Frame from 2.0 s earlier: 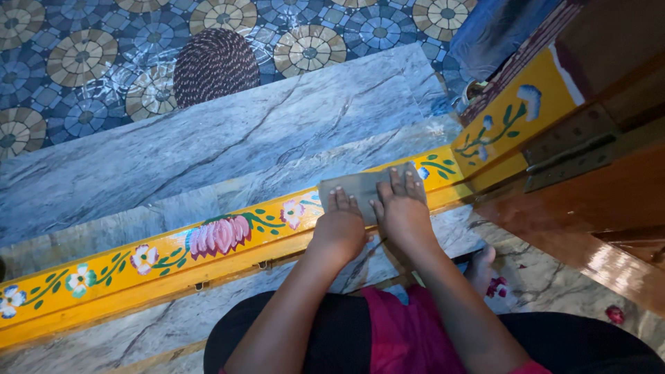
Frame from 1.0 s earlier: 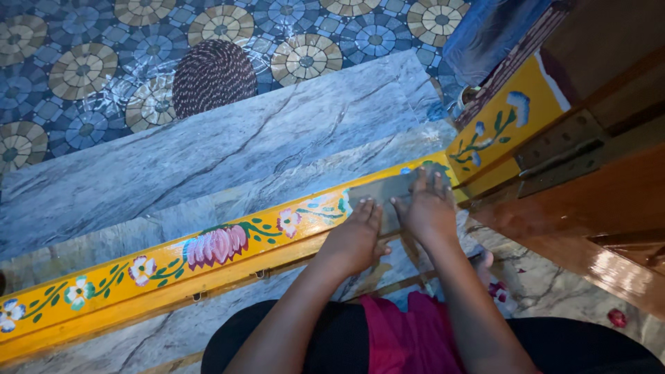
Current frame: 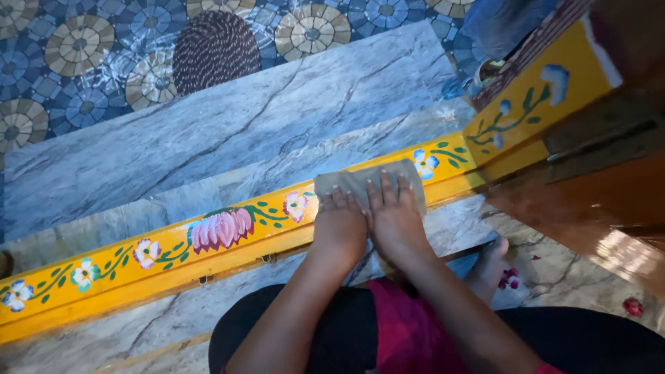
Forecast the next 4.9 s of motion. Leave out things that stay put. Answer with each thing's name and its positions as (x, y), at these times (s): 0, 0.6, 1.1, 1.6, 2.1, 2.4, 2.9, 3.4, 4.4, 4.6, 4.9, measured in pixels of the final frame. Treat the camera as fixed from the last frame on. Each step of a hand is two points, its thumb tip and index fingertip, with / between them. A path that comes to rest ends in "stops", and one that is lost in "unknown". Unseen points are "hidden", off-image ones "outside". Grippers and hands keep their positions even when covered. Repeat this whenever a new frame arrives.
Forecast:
grey sandpaper sheet: (369, 192) (354, 187) (355, 190) (353, 189) (358, 192) (360, 191) (375, 187) (399, 181) (372, 185) (355, 190) (360, 191)
left hand: (365, 212)/(348, 190) (356, 214)/(345, 188) (360, 237)/(342, 200) (353, 215)/(341, 183) (365, 234)/(346, 192) (368, 234)/(349, 193) (378, 236)/(360, 192) (386, 240)/(370, 196) (361, 240)/(345, 194) (339, 225)/(326, 197) (355, 232)/(334, 213)
right hand: (367, 209)/(371, 180) (357, 209)/(355, 186) (362, 203)/(360, 181) (357, 209)/(353, 178) (355, 209)/(358, 178) (358, 207)/(364, 175) (375, 196)/(389, 173) (399, 179)/(423, 155) (355, 198)/(373, 173) (344, 211)/(353, 181) (355, 201)/(373, 177)

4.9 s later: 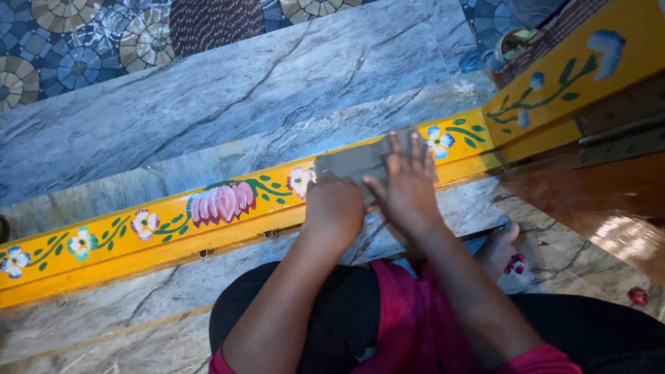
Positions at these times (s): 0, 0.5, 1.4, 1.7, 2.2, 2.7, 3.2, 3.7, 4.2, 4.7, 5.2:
grey sandpaper sheet: (372, 168) (414, 159) (413, 160) (391, 169) (384, 171) (378, 172) (376, 170) (374, 166) (377, 168) (386, 176) (381, 189)
left hand: (366, 211)/(344, 191) (393, 218)/(385, 176) (389, 216)/(368, 163) (383, 220)/(363, 171) (375, 214)/(347, 167) (381, 217)/(361, 169) (386, 217)/(365, 169) (384, 217)/(363, 168) (383, 214)/(365, 168) (346, 180)/(346, 165) (343, 182)/(344, 173)
right hand: (366, 179)/(386, 154) (405, 162)/(428, 134) (393, 158)/(424, 124) (369, 180)/(397, 139) (392, 175)/(420, 138) (384, 178)/(391, 156) (384, 180)/(392, 161) (378, 174)/(403, 146) (381, 179)/(390, 154) (415, 164)/(421, 153) (413, 174)/(405, 159)

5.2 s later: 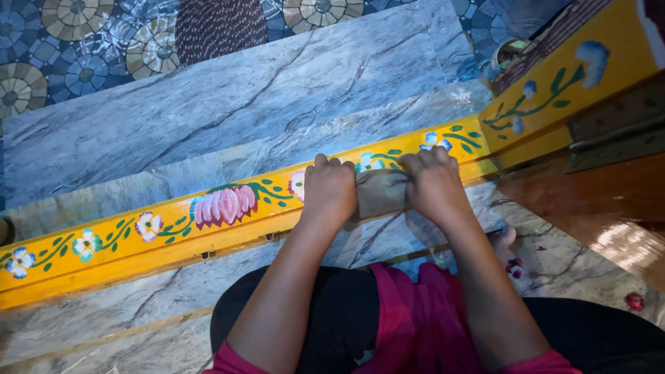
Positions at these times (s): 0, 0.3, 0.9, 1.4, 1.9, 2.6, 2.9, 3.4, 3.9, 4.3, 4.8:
grey sandpaper sheet: (381, 192) (398, 147) (381, 178) (379, 171) (378, 173) (376, 175) (375, 174) stops
left hand: (344, 185)/(346, 176) (347, 162)/(349, 149) (364, 205)/(344, 203) (372, 202)/(357, 179) (377, 203)/(362, 187) (365, 198)/(354, 179) (372, 207)/(356, 186) (375, 214)/(353, 180) (373, 216)/(352, 175) (375, 216)/(350, 175) (370, 220)/(349, 172)
right hand: (413, 178)/(406, 164) (437, 159)/(438, 151) (437, 186)/(434, 188) (380, 182)/(387, 163) (376, 190)/(394, 155) (377, 186)/(389, 156) (376, 188)/(390, 161) (375, 184)/(387, 149) (375, 186)/(389, 151) (379, 184)/(390, 153) (379, 181)/(391, 150)

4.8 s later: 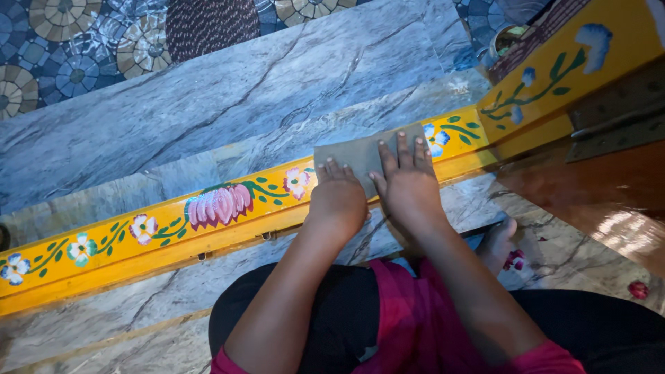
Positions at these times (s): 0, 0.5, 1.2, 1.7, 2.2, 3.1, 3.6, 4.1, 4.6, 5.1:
left hand: (365, 215)/(343, 167) (368, 220)/(343, 172) (362, 188)/(350, 158) (361, 195)/(357, 173) (369, 203)/(351, 163) (373, 205)/(350, 165) (373, 203)/(349, 161) (371, 201)/(345, 164) stops

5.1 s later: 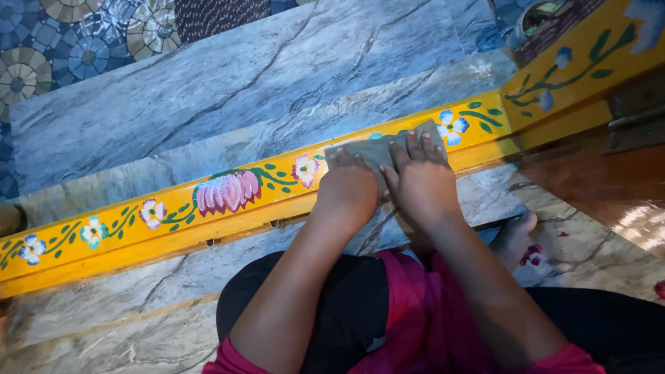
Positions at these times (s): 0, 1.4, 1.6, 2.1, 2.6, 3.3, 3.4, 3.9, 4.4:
grey sandpaper sheet: (383, 160) (379, 156) (381, 163) (411, 155) (387, 158) (384, 159) stops
left hand: (380, 192)/(354, 160) (379, 198)/(355, 149) (378, 197)/(354, 179) (358, 171)/(360, 150) (363, 166)/(358, 133) (365, 180)/(357, 152) (364, 189)/(357, 154) (378, 195)/(360, 168) (364, 191)/(358, 183)
right hand: (383, 168)/(395, 143) (377, 169)/(385, 138) (378, 172)/(389, 147) (392, 163)/(404, 131) (359, 194)/(363, 154) (372, 186)/(365, 149) (370, 184)/(368, 147) (381, 177)/(387, 144) (390, 184)/(393, 151)

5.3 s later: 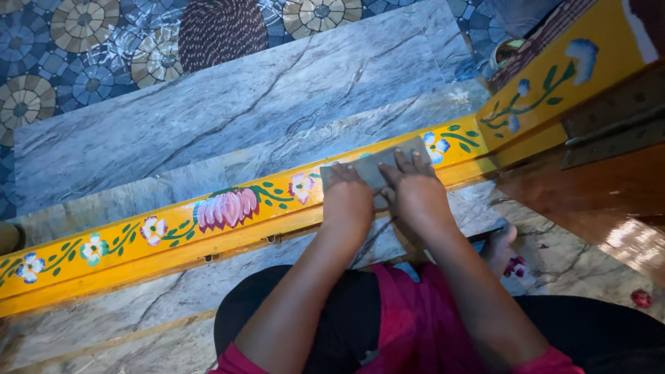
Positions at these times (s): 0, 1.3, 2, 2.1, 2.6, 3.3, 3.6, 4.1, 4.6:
grey sandpaper sheet: (377, 175) (378, 176) (378, 177) (378, 176) (380, 172) (386, 171) (389, 177) (393, 170) (399, 179)
left hand: (364, 192)/(348, 167) (372, 212)/(357, 175) (379, 219)/(361, 189) (379, 218)/(361, 193) (380, 210)/(363, 174) (373, 200)/(360, 173) (384, 212)/(363, 186) (386, 210)/(366, 177) (387, 211)/(369, 173)
right hand: (383, 193)/(381, 165) (377, 187)/(385, 163) (377, 188)/(385, 167) (378, 188)/(386, 166) (378, 183)/(390, 161) (384, 180)/(396, 157) (386, 181)/(400, 159) (390, 174)/(397, 150) (398, 180)/(405, 163)

